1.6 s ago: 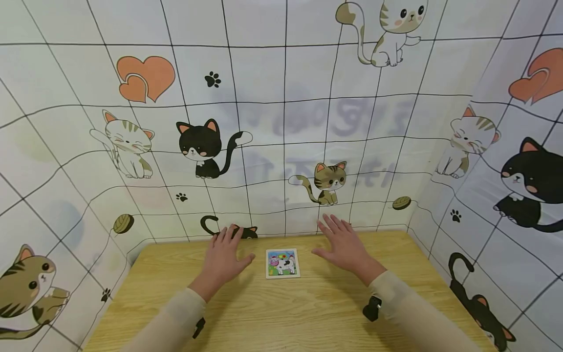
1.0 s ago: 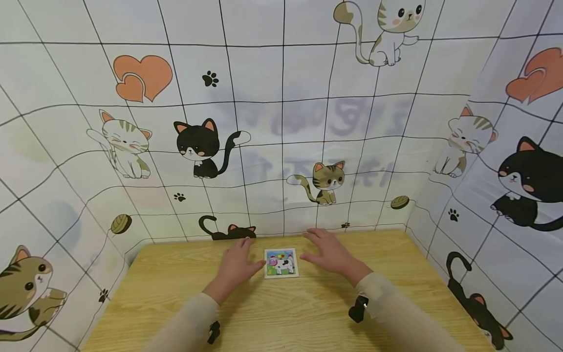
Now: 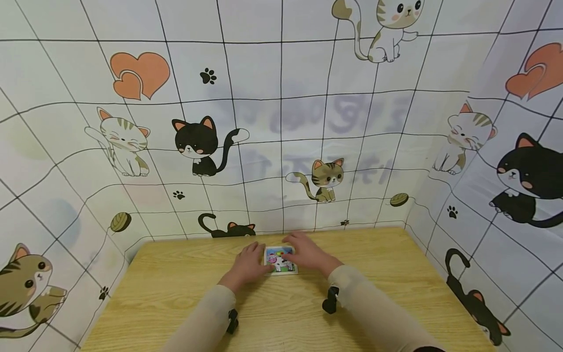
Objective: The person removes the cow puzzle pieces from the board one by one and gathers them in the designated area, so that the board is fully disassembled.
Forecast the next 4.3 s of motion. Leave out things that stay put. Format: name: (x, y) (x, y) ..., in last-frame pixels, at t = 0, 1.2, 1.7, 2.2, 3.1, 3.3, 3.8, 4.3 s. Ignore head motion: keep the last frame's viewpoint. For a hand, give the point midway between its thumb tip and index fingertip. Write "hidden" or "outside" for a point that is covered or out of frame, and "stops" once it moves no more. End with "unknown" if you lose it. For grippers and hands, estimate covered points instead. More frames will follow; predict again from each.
right hand: (286, 249) (271, 255) stops

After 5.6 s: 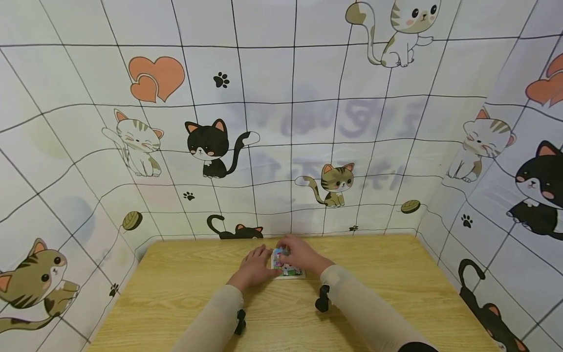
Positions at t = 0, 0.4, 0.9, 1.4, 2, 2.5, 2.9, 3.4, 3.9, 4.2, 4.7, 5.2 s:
blue and pink corner puzzle piece: (278, 251) (278, 247) (289, 242) (299, 238) (309, 236) (314, 237) (315, 241) (315, 249) stops
right hand: (282, 255) (283, 249) (293, 244) (302, 240) (313, 238) (318, 239) (319, 243) (320, 251) stops

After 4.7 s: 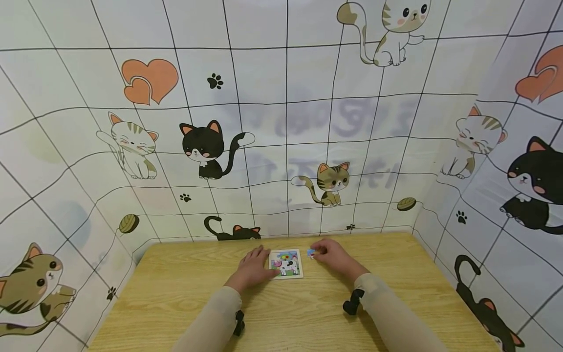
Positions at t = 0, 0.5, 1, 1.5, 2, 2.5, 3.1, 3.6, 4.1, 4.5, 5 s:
right hand: (316, 253) (316, 251) (304, 249) (289, 254) (282, 258) (282, 260) (282, 261) (283, 259) (284, 257) stops

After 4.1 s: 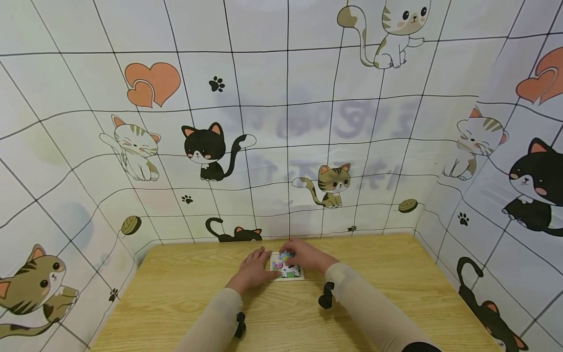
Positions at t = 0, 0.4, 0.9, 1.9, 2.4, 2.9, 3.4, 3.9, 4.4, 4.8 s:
blue and yellow edge puzzle piece: (287, 255) (285, 255) (288, 253) (296, 245) (304, 242) (315, 238) (321, 237) (323, 239) (323, 244) (322, 248)
right hand: (285, 258) (286, 259) (287, 255) (296, 246) (307, 243) (317, 240) (324, 239) (326, 240) (326, 246) (326, 249)

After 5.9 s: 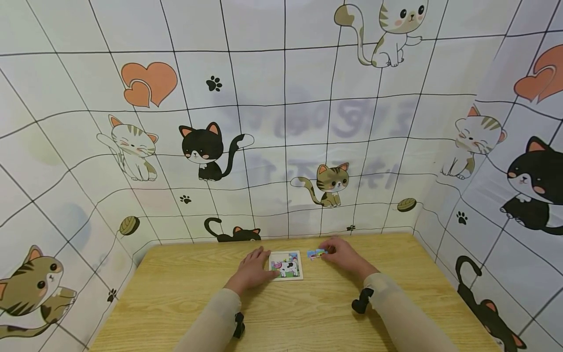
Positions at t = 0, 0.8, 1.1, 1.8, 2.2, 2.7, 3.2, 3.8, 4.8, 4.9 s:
right hand: (324, 254) (326, 253) (326, 254) (327, 254) (323, 250) (304, 254) (295, 258) stops

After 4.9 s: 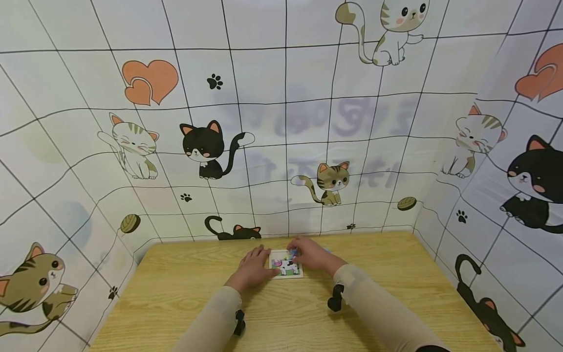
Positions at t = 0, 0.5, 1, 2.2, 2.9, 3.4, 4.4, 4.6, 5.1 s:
blue and white corner puzzle piece: (293, 252) (294, 252) (294, 251) (306, 244) (315, 241) (324, 240) (334, 238) (336, 238) (339, 240)
right hand: (293, 256) (295, 256) (295, 254) (307, 246) (319, 243) (328, 242) (338, 239) stops

